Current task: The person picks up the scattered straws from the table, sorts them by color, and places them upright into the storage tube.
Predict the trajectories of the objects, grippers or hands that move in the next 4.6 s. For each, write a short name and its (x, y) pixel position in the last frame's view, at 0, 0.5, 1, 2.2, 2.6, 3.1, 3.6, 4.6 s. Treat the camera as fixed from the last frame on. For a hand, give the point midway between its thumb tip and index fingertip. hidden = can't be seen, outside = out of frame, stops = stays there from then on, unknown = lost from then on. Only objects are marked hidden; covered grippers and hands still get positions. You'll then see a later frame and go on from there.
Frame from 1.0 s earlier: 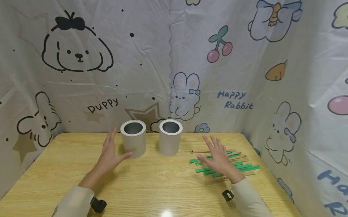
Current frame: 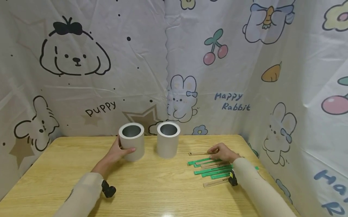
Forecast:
brown paper-wrapped straw: (211, 153) (211, 153) (214, 133) (132, 126) (126, 125) stops
brown paper-wrapped straw: (217, 159) (217, 159) (217, 159) (217, 159) (217, 159) (217, 159) (219, 159) (216, 143)
right hand: (207, 153) (207, 153) (203, 131) (137, 115) (161, 117) (200, 137) (209, 158) (203, 133)

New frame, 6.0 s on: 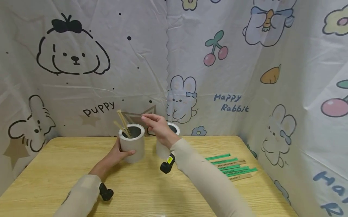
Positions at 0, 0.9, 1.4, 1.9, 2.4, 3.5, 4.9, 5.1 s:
brown paper-wrapped straw: (223, 164) (223, 164) (223, 164) (217, 154) (158, 111) (121, 132) stops
right hand: (143, 117) (210, 159) (212, 163) (207, 149) (158, 103) (169, 126) (210, 166) (210, 165)

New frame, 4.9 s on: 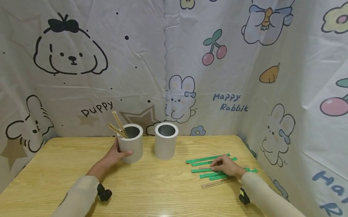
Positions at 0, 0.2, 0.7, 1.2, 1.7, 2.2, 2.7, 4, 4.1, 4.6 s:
brown paper-wrapped straw: (221, 166) (222, 168) (205, 149) (154, 114) (133, 113) (121, 131) stops
brown paper-wrapped straw: (226, 181) (226, 181) (226, 181) (226, 181) (226, 181) (226, 181) (226, 181) (220, 175) (213, 167) (161, 121)
right hand: (209, 166) (209, 165) (193, 144) (151, 107) (133, 103) (157, 123) (193, 147) (205, 167) (200, 158) (159, 110)

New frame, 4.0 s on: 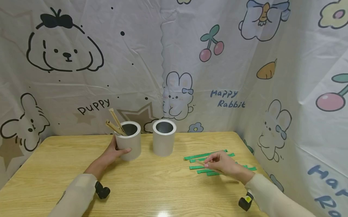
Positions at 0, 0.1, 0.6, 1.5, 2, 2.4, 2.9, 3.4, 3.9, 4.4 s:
brown paper-wrapped straw: (217, 171) (211, 163) (159, 118) (122, 126) stops
left hand: (126, 137) (126, 137) (126, 138) (127, 138) (127, 139) (127, 139) (127, 140) (123, 144) (118, 150) (124, 154)
right hand: (203, 163) (198, 154) (156, 107) (137, 107) (167, 122) (181, 133) (192, 140) (197, 143) (200, 146) (206, 150)

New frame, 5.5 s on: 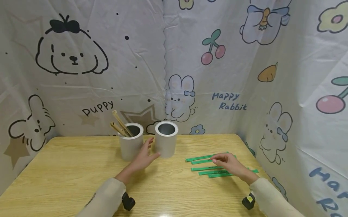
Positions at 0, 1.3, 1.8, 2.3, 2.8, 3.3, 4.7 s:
green paper-wrapped straw: (233, 174) (233, 174) (234, 174) (213, 144) (176, 103) (160, 122) (160, 122)
left hand: (157, 143) (164, 136) stops
right hand: (210, 158) (214, 173) (213, 175) (203, 134) (177, 89) (174, 113) (210, 167)

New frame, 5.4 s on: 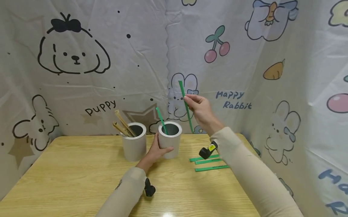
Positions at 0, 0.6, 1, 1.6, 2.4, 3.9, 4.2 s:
green paper-wrapped straw: (186, 107) (167, 121) stops
green paper-wrapped straw: (219, 168) (219, 168) (219, 168) (219, 167) (215, 149) (162, 124) (162, 124)
right hand: (185, 98) (174, 103) (192, 143) (212, 166) (206, 145) (177, 114) (196, 135)

